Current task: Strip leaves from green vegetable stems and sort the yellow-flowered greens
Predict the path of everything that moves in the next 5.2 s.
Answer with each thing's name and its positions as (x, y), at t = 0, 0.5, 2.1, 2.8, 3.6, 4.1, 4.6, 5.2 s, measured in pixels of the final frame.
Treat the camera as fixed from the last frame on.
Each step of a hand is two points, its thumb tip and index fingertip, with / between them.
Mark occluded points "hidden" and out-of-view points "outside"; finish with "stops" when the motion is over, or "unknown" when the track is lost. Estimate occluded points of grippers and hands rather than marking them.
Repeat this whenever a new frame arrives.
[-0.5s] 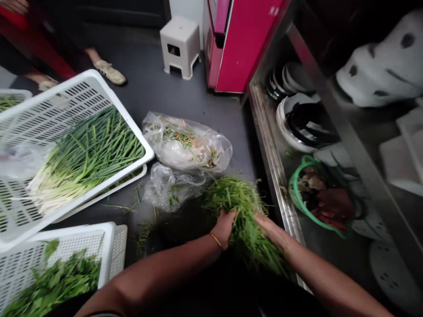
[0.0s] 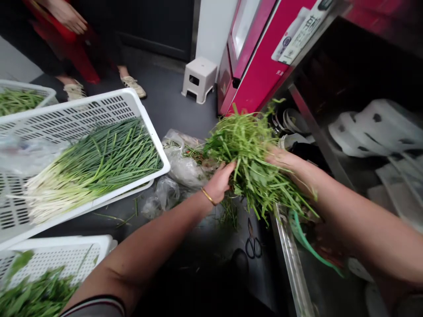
bunch of green stems: (252, 160) (205, 169) hidden (195, 160) (202, 165) (196, 173) (199, 171) (205, 176)
large clear plastic bag: (188, 158) (187, 164) (186, 173) (191, 168) (192, 171) (192, 181) (194, 179) (198, 180)
right hand: (257, 150)/(253, 149) (208, 163)/(209, 154) unknown

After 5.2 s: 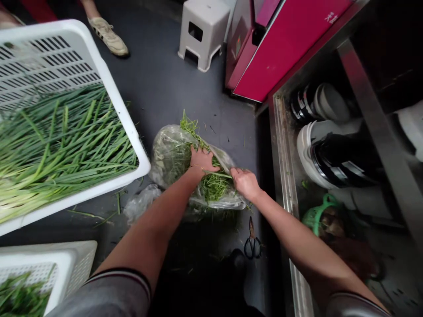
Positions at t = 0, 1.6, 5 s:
bunch of green stems: (204, 172) (218, 168) (196, 171)
large clear plastic bag: (195, 172) (203, 166) (215, 172)
left hand: (219, 168)/(211, 153) (204, 141)/(203, 137) unknown
right hand: (233, 177)/(230, 176) (197, 169)/(200, 156) (198, 233)/(195, 230)

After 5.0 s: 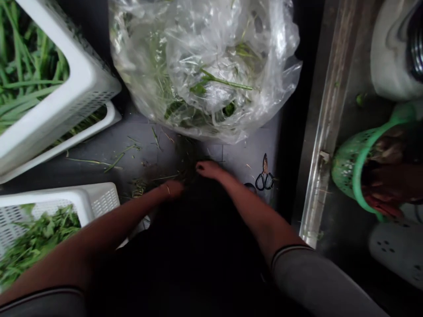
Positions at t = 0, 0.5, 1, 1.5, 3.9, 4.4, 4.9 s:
large clear plastic bag: (205, 66) (205, 66) (205, 66) (205, 66) (168, 61) (119, 116) (160, 157)
white fine-mesh basket: (46, 233) (46, 233) (46, 233) (46, 233) (46, 233) (46, 233) (48, 303)
pile of leafy greens: (40, 242) (40, 242) (40, 242) (40, 242) (40, 242) (40, 242) (92, 245)
right hand: (202, 172)/(200, 171) (197, 170)/(196, 166) (194, 165)/(187, 158) (192, 189)/(196, 170) unknown

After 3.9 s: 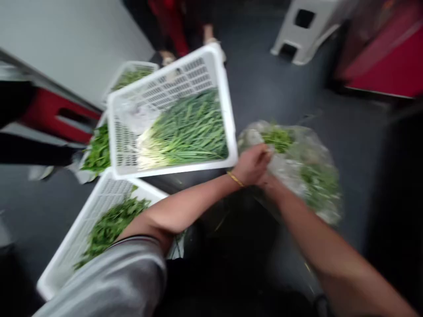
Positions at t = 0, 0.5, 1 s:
large clear plastic bag: (294, 172) (270, 197) (258, 215)
white fine-mesh basket: (106, 229) (106, 229) (130, 245)
pile of leafy greens: (112, 227) (112, 227) (126, 243)
left hand: (271, 154)/(268, 163) (225, 210)/(240, 191) outside

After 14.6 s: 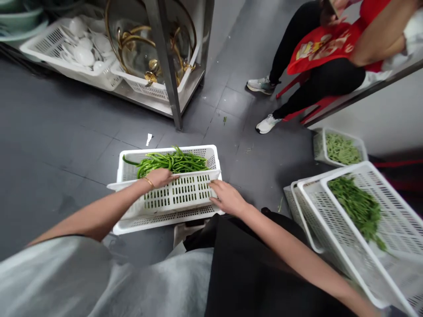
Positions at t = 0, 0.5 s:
shallow white slotted basket: (169, 194) (151, 178)
left hand: (179, 181)/(168, 185) (176, 145)/(161, 148)
right hand: (213, 197)/(209, 184) (247, 194)/(246, 180)

